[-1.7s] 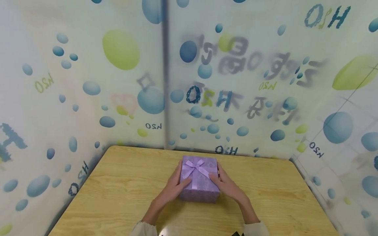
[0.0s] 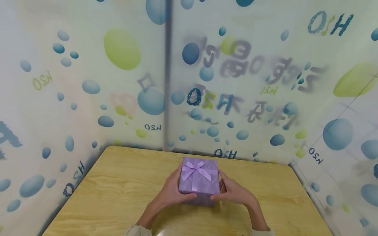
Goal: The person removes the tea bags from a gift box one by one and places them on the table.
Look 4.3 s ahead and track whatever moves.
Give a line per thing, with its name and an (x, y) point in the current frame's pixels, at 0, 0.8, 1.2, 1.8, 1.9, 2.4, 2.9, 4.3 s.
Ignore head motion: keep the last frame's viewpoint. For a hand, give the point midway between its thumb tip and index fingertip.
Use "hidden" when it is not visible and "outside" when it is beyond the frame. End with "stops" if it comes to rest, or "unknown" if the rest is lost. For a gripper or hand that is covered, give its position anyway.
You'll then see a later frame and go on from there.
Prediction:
purple gift box lid with bow: (200, 175) (200, 172) (200, 170) (197, 168) (196, 169) (191, 166) (176, 166) (146, 173)
left hand: (187, 176) (187, 175) (187, 172) (183, 171) (183, 169) (178, 169) (162, 170) (133, 178)
right hand: (210, 181) (212, 178) (213, 176) (209, 175) (208, 173) (203, 174) (188, 173) (155, 181)

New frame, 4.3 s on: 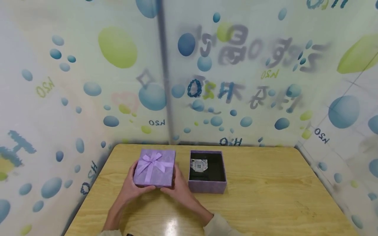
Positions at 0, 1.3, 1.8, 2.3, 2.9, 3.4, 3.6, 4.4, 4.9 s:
purple gift box lid with bow: (155, 167) (152, 174) stops
left hand: (142, 173) (142, 179) (138, 176) (158, 161) (196, 160) (198, 164) stops
right hand: (164, 174) (161, 180) (165, 196) (178, 225) (210, 164) (207, 158) (202, 161) (200, 168) (199, 171)

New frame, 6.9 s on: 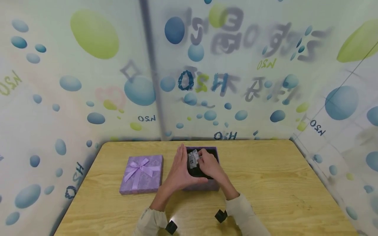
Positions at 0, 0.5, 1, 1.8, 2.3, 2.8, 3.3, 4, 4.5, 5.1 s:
white and black tea bag: (194, 160) (194, 158) (199, 155) (201, 154) (204, 153) (212, 151) (220, 146) (229, 147) (227, 150) (230, 154)
right hand: (194, 158) (197, 155) (205, 151) (206, 150) (208, 149) (217, 148) (225, 145) (234, 146) (233, 149) (234, 154)

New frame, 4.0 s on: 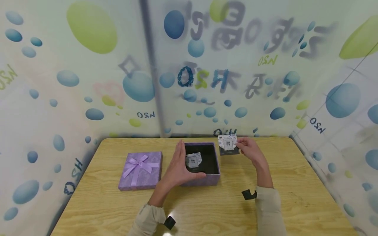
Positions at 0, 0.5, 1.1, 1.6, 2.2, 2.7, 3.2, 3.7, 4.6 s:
white and black tea bag: (228, 144) (227, 148) (229, 151) stops
right hand: (233, 143) (232, 146) (233, 151) (233, 152) (230, 153) (229, 150) (222, 145) (211, 147) (193, 156)

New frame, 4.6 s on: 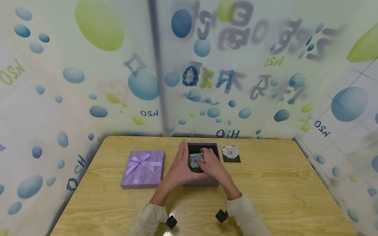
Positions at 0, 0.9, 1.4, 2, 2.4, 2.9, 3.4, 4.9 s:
white and black tea bag: (196, 161) (195, 160) (194, 158) (194, 158) (195, 158) (194, 157) (193, 156) (197, 150)
right hand: (196, 156) (195, 168) (195, 163) (196, 159) (196, 157) (196, 156) (195, 155) (202, 150)

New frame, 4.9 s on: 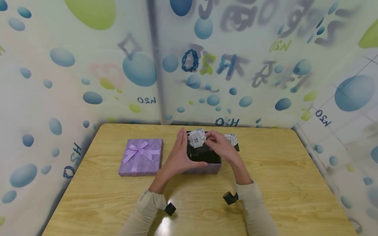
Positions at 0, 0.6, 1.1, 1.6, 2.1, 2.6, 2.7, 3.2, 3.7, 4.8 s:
white and black tea bag: (197, 140) (202, 137) (207, 136) (216, 138) (226, 133) (246, 136) (248, 137) (249, 143) (248, 144) (243, 144)
right hand: (202, 140) (208, 137) (212, 135) (222, 138) (232, 134) (251, 136) (253, 137) (254, 143) (253, 143) (240, 140)

